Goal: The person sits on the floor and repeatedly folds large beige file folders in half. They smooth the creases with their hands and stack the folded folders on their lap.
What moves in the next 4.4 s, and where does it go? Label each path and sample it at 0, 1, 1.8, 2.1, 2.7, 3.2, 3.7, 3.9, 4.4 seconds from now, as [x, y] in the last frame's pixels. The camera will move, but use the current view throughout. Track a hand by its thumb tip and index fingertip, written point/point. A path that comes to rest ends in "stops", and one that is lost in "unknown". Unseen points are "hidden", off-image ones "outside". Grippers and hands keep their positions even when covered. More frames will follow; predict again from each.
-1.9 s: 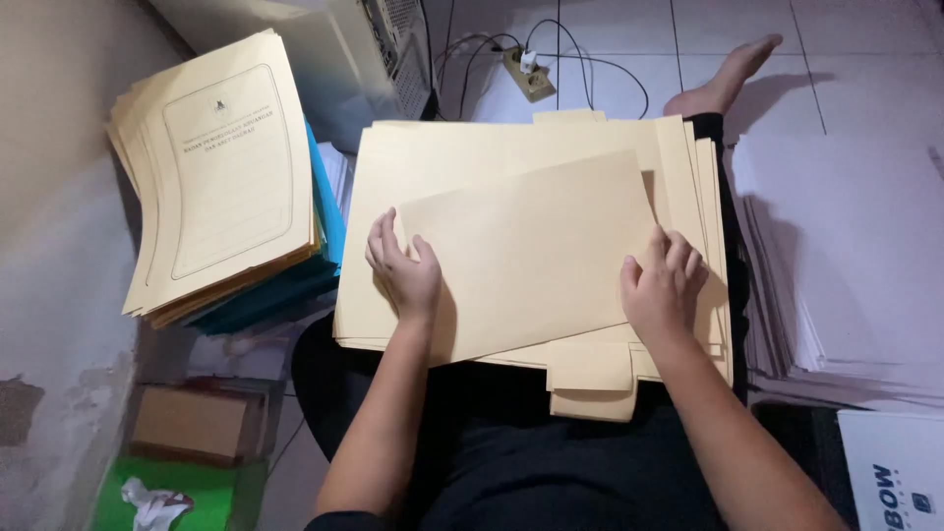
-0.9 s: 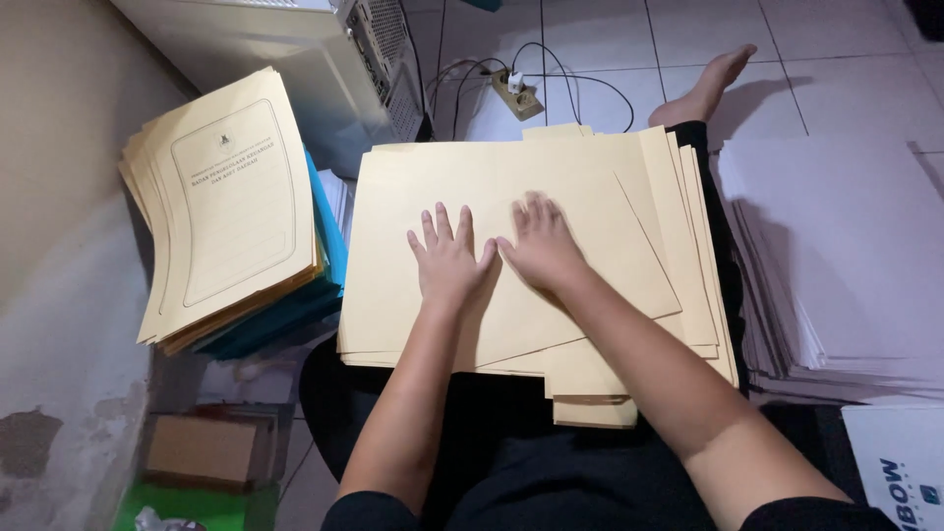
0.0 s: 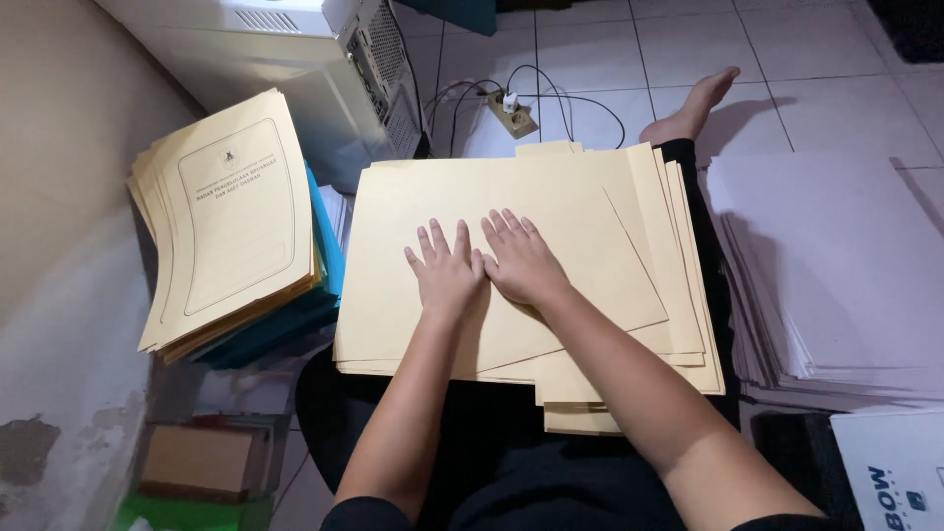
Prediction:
beige file folder: [540, 274] [541, 270] [521, 282] [532, 277] [511, 282] [523, 278] stops
left hand: [478, 252]/[461, 226] [476, 257]/[457, 230] [480, 300]/[431, 274] [503, 257]/[473, 226] [442, 263]/[411, 243] [559, 269]/[543, 236] [452, 245]/[429, 223] [475, 296]/[450, 265] [438, 366]/[453, 340]
right hand: [482, 258]/[484, 224] [486, 256]/[485, 224] [591, 291]/[620, 256] [518, 254]/[533, 222] [578, 234]/[604, 207] [592, 297]/[625, 260] [593, 294]/[627, 258] [595, 297]/[628, 260] [661, 272]/[656, 258]

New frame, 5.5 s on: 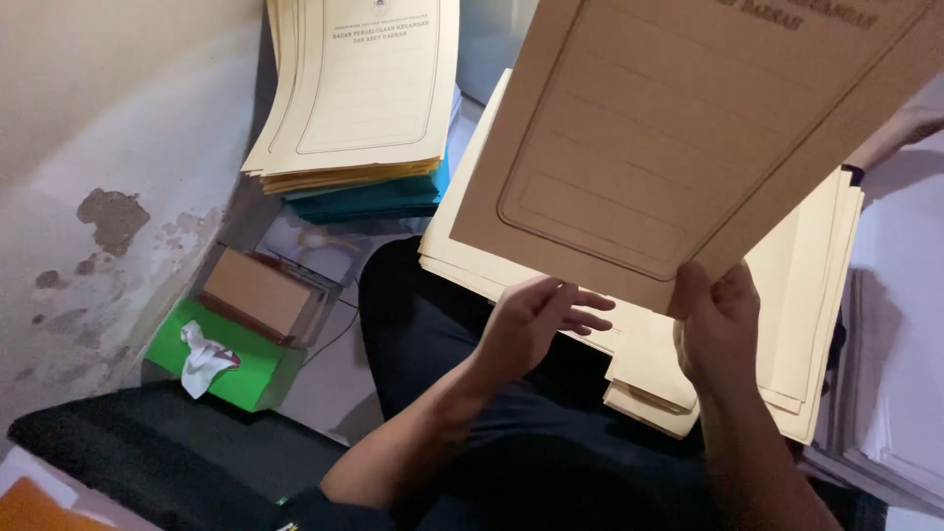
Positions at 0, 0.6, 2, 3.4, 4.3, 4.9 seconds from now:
beige file folder: [679, 103] [372, 60] [389, 58] stops
beige file folder: [637, 322] [637, 322] [661, 217] [646, 218] [570, 196] [578, 191]
left hand: [571, 286]/[592, 294] [369, 141]/[375, 156] [631, 348]/[646, 290] [625, 320]/[631, 315] [589, 344]/[620, 311] [624, 347]/[659, 326]
right hand: [688, 263]/[696, 231] [610, 298]/[607, 278] [646, 320]/[665, 284] [667, 343]/[674, 303] [611, 342]/[606, 322] [689, 368]/[713, 302]

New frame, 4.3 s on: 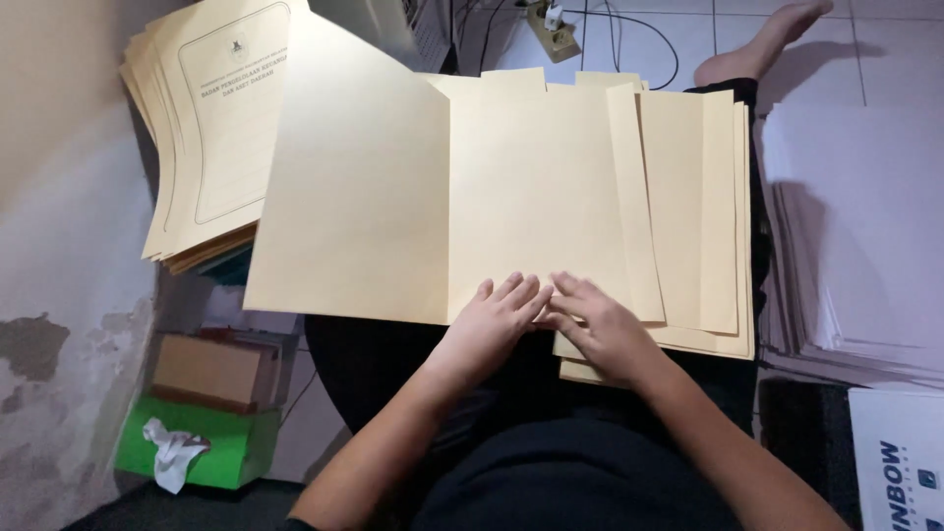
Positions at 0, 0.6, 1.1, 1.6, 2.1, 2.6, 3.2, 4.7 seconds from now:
beige file folder: [454, 199] [464, 190] [456, 191] [454, 193] [453, 192] [463, 201] [597, 215] [561, 236]
left hand: [531, 328]/[549, 289] [566, 321]/[592, 291] [568, 333]/[596, 306] [570, 332]/[593, 307] [565, 330]/[587, 304] [566, 312]/[597, 304] [442, 203]/[439, 181] [517, 194]/[508, 163]
right hand: [548, 322]/[541, 303] [627, 324]/[633, 255] [600, 243]/[618, 205] [591, 285]/[611, 242] [606, 149]/[626, 114] [673, 233]/[659, 210] [750, 209]/[749, 227] [538, 182]/[557, 150]

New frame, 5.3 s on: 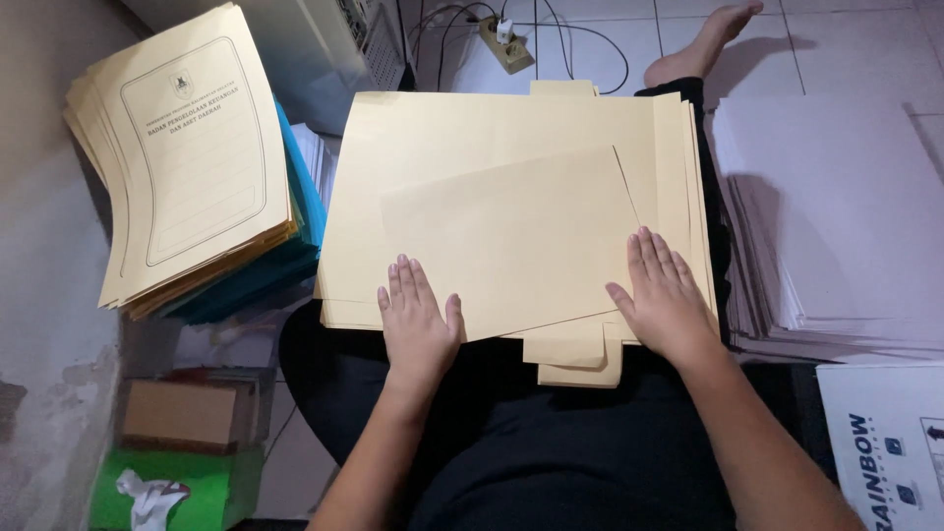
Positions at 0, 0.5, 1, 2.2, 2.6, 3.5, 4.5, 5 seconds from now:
beige file folder: [513, 248] [541, 235] [512, 241] [528, 241] [516, 244] [531, 241] [524, 251] [516, 253]
left hand: [455, 298]/[414, 264] [508, 217]/[479, 179] [450, 232]/[411, 208] [449, 205]/[430, 178] [419, 255]/[388, 228] [481, 208]/[472, 179] [497, 229]/[472, 192] [462, 199]/[444, 172]
right hand: [609, 286]/[633, 244] [506, 204]/[513, 169] [564, 185]/[589, 152] [517, 191]/[529, 155] [589, 224]/[611, 187] [498, 205]/[506, 171] [581, 225]/[616, 194] [548, 205]/[564, 169]

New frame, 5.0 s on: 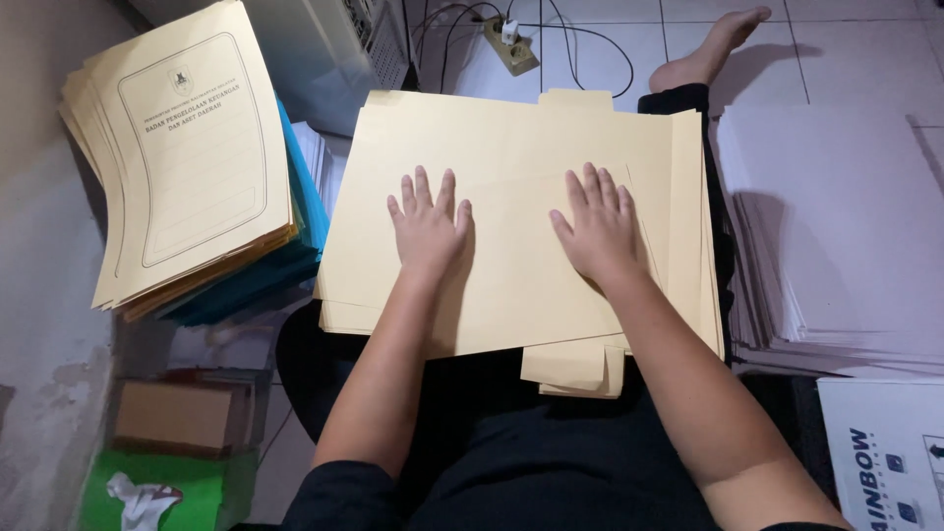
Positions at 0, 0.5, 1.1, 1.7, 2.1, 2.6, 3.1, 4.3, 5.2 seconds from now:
beige file folder: [522, 261] [521, 277] [540, 272] [544, 150] [432, 136] [166, 154] [212, 162] stops
left hand: [468, 204]/[450, 177] [463, 247]/[422, 214] [446, 355]/[467, 323] [411, 324]/[421, 288] [414, 300]/[457, 315] [206, 236]/[219, 246] outside outside [527, 323]/[526, 323]
right hand: [554, 212]/[571, 176] [606, 281]/[625, 237] [759, 232]/[687, 224] [615, 252]/[615, 228] [574, 226]/[554, 238] [536, 259]/[532, 252] [544, 259]/[537, 257] [549, 260]/[542, 259] [558, 396]/[549, 328]

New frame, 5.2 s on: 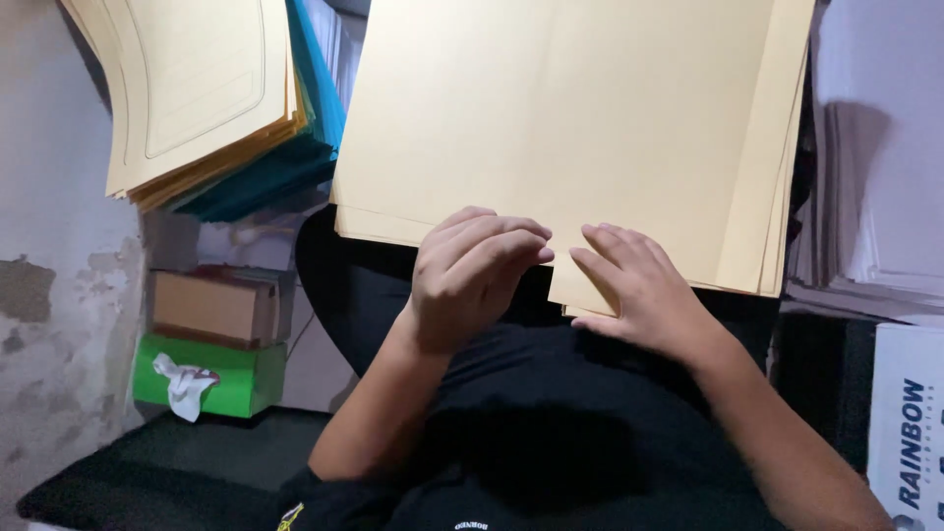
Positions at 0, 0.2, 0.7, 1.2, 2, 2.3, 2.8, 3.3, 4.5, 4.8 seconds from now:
beige file folder: [558, 111] [558, 111] [566, 108] [565, 107] [562, 102] [565, 94] [558, 103] [460, 96] [442, 104] [454, 102]
left hand: [547, 245]/[547, 245] [540, 239]/[513, 255] [546, 229]/[538, 232] [579, 214]/[584, 203] [551, 250]/[547, 177] [601, 248]/[608, 205] [588, 230]/[601, 218] [545, 222]/[552, 189] [556, 268]/[595, 234] [546, 276]/[583, 250]
right hand: [577, 326]/[575, 254] [581, 334]/[580, 260] [646, 242]/[640, 242] [627, 217]/[623, 196] [604, 216]/[630, 163] [607, 219]/[631, 165] [639, 240]/[611, 197] [550, 231]/[546, 192] [607, 189]/[618, 143] [586, 235]/[607, 186]

